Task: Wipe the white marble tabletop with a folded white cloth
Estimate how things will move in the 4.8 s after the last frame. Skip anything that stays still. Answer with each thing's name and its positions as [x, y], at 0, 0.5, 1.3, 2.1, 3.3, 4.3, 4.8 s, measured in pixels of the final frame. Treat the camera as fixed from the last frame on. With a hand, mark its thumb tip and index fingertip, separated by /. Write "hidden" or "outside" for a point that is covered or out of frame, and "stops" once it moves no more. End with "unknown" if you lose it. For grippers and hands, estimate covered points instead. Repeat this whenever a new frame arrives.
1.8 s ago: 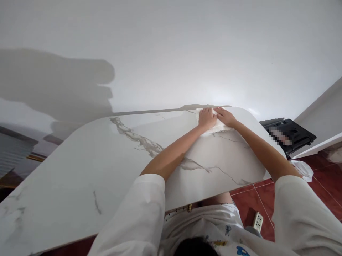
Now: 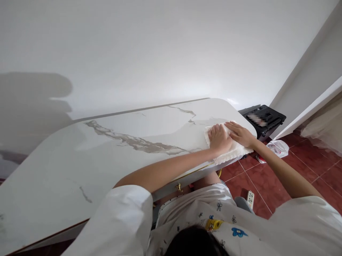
folded white cloth: [227, 144] [208, 114] [198, 104] [216, 145] [205, 107] [214, 117] [237, 137]
left hand: [227, 136]/[223, 126] [207, 107]/[207, 106] [199, 99]/[198, 99] [215, 139]/[211, 126] [206, 100]/[204, 98] [214, 112]/[213, 108] [236, 130]/[231, 121]
right hand: [227, 134]/[222, 124] [209, 107]/[205, 102] [201, 99]/[199, 97] [217, 135]/[211, 124] [207, 101]/[205, 98] [215, 112]/[212, 106] [239, 129]/[232, 120]

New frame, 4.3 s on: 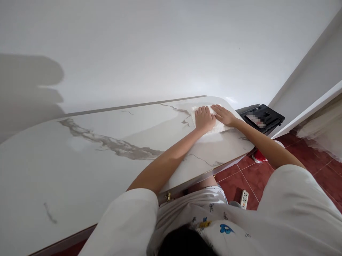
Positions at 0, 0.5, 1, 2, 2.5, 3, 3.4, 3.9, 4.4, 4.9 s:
folded white cloth: [211, 119] [235, 142] [232, 119] [171, 110] [123, 118] [110, 121] [99, 122] [41, 138] outside outside
left hand: [211, 114]/[210, 109] [234, 136]/[229, 124] [231, 111]/[228, 106] [168, 102]/[170, 103] [114, 113]/[119, 105] unknown
right hand: [212, 114]/[209, 107] [237, 134]/[230, 123] [232, 110]/[229, 105] [172, 101]/[173, 102] unknown

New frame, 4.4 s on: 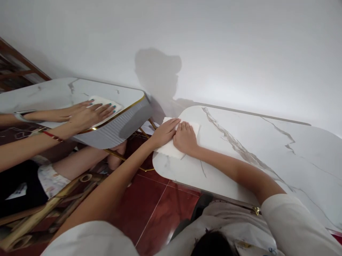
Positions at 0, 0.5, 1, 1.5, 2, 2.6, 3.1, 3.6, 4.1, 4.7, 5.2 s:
folded white cloth: [176, 138] [175, 172] [199, 142] [209, 116] [208, 113] [192, 152] [202, 178] [216, 134] [219, 115] [219, 119] [211, 154]
left hand: [176, 129]/[182, 121] [177, 162]/[181, 146] [201, 129]/[204, 125] [207, 107]/[211, 104] [209, 105]/[212, 104] [193, 142]/[197, 133] [208, 164]/[210, 151] [220, 124]/[221, 119] [222, 107]/[222, 108] [222, 112]/[224, 112] [215, 143]/[217, 136]
right hand: [176, 134]/[178, 122] [176, 172]/[181, 151] [201, 136]/[201, 127] [209, 109]/[212, 106] [210, 107]/[213, 105] [194, 147]/[199, 134] [210, 172]/[211, 153] [221, 128]/[220, 119] [223, 109]/[222, 108] [223, 115]/[224, 109] [215, 148]/[218, 135]

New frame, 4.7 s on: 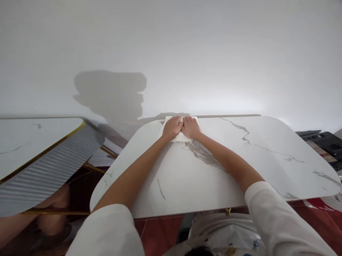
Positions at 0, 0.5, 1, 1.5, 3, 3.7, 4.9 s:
folded white cloth: [181, 129] [173, 171] [184, 191] [192, 141] [190, 169] [204, 171] [201, 123]
left hand: [181, 122]/[184, 121] [173, 157]/[177, 148] [188, 175]/[189, 161] [193, 132]/[195, 129] [189, 159]/[193, 149] [205, 160]/[207, 150] [202, 115]/[203, 117]
right hand: [183, 124]/[184, 118] [174, 163]/[177, 147] [190, 183]/[188, 163] [194, 135]/[193, 126] [192, 165]/[192, 149] [208, 165]/[204, 149] [203, 117]/[201, 115]

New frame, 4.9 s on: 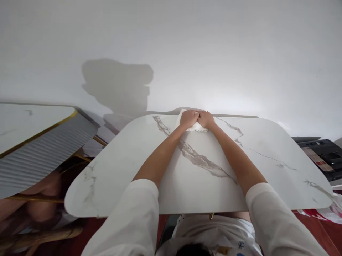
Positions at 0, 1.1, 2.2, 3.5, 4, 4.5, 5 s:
folded white cloth: [194, 121] [214, 194] [214, 122] [234, 200] [241, 153] [229, 123] [228, 124]
left hand: [196, 113]/[198, 116] [215, 181]/[218, 162] [214, 115]/[215, 118] [234, 188]/[231, 168] [241, 145]/[240, 140] [230, 118]/[230, 117] [229, 119]/[229, 117]
right hand: [197, 116]/[196, 113] [218, 186]/[212, 165] [216, 116]/[215, 115] [238, 191]/[231, 169] [244, 147]/[240, 136] [233, 118]/[229, 114] [233, 119]/[230, 114]

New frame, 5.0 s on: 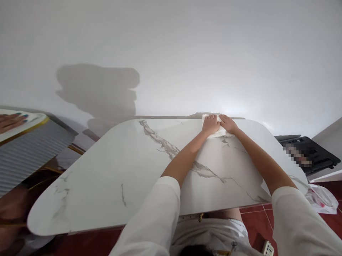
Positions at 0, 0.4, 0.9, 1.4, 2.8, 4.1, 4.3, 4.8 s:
folded white cloth: [216, 127] [219, 146] [230, 192] [223, 145] [215, 153] [229, 134] [225, 126] [224, 126]
left hand: [217, 122]/[217, 119] [219, 140]/[219, 134] [230, 183]/[228, 164] [224, 139]/[224, 135] [214, 146]/[214, 137] [231, 128]/[229, 123] [228, 121]/[226, 118] [227, 121]/[226, 119]
right hand: [221, 122]/[218, 116] [223, 140]/[220, 131] [234, 182]/[228, 164] [227, 138]/[222, 131] [218, 146]/[215, 136] [232, 128]/[226, 122] [228, 121]/[223, 117] [229, 120]/[225, 116]

